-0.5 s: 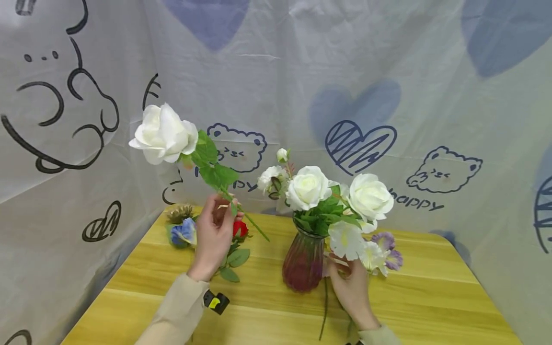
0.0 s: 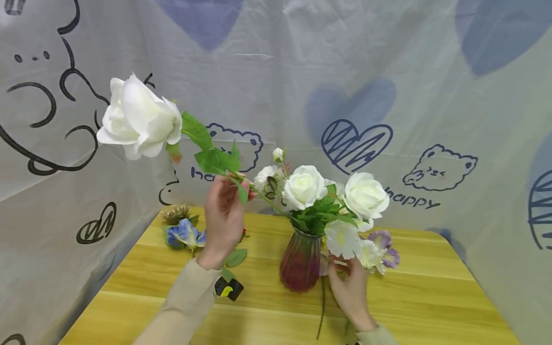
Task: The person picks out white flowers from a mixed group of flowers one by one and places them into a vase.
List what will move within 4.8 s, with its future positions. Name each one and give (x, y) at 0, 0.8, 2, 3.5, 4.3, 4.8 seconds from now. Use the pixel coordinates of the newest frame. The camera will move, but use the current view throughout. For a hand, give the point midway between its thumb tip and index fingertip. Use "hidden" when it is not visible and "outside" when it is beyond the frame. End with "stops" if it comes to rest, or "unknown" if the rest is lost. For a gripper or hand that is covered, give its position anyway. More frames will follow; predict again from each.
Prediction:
white rose with leafy stem: (172, 134) (227, 133) (276, 130) (258, 168) (261, 178) (280, 190)
left hand: (247, 181) (269, 189) (285, 191) (282, 206) (285, 193) (295, 208)

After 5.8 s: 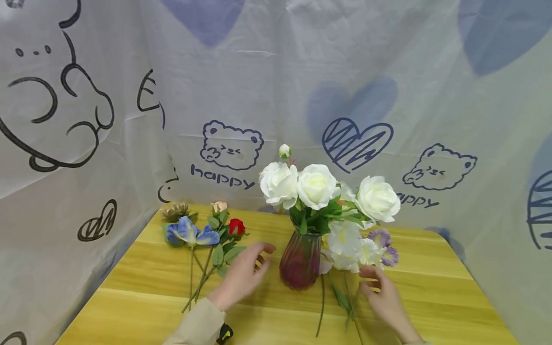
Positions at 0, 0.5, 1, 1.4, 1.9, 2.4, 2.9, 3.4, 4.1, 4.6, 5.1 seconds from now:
white iris: (369, 254) (369, 254) (369, 254) (369, 254) (369, 254) (369, 254) (369, 254) (376, 257) (389, 254) (414, 235) (427, 215)
left hand: (272, 251) (293, 280) (299, 283) (298, 284) (297, 285) (297, 284) (297, 283) (291, 253) (305, 237) (298, 232) (295, 233)
right hand: (353, 272) (359, 279) (360, 270) (363, 270) (383, 277) (385, 276) (354, 273) (362, 268) (373, 263) (385, 243) (389, 223)

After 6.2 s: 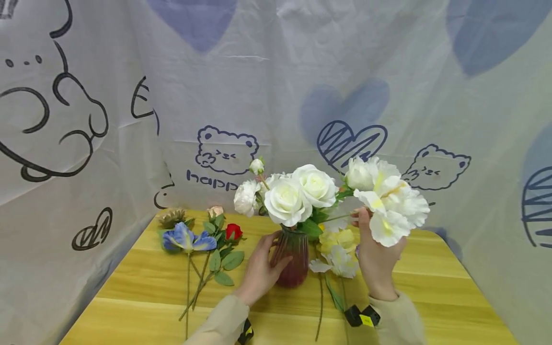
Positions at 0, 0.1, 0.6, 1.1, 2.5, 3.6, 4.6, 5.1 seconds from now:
purple ribbed glass vase: (292, 257) (292, 257) (291, 257) (291, 257) (289, 258) (284, 266) (283, 270) (281, 269)
white iris: (391, 206) (381, 207) (364, 202) (333, 216) (273, 187) stops
white iris: (337, 264) (337, 264) (337, 264) (337, 264) (337, 264) (337, 264) (336, 264) (350, 262)
left hand: (283, 240) (284, 240) (284, 240) (285, 240) (290, 235) (282, 234) (283, 241) (273, 250)
right hand: (355, 206) (348, 208) (333, 206) (319, 216) (344, 278) (338, 281) (336, 283) (342, 277)

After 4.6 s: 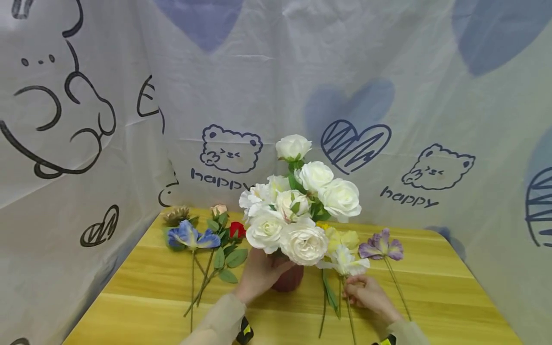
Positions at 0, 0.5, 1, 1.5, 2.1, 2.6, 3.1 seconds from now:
white iris: (344, 264) (358, 261) (378, 233) (409, 220) (406, 218) (352, 218) hidden
left hand: (286, 240) (277, 248) (270, 255) (262, 256) stops
right hand: (339, 281) (345, 276) (358, 244) (373, 222) (365, 216) (327, 218) unknown

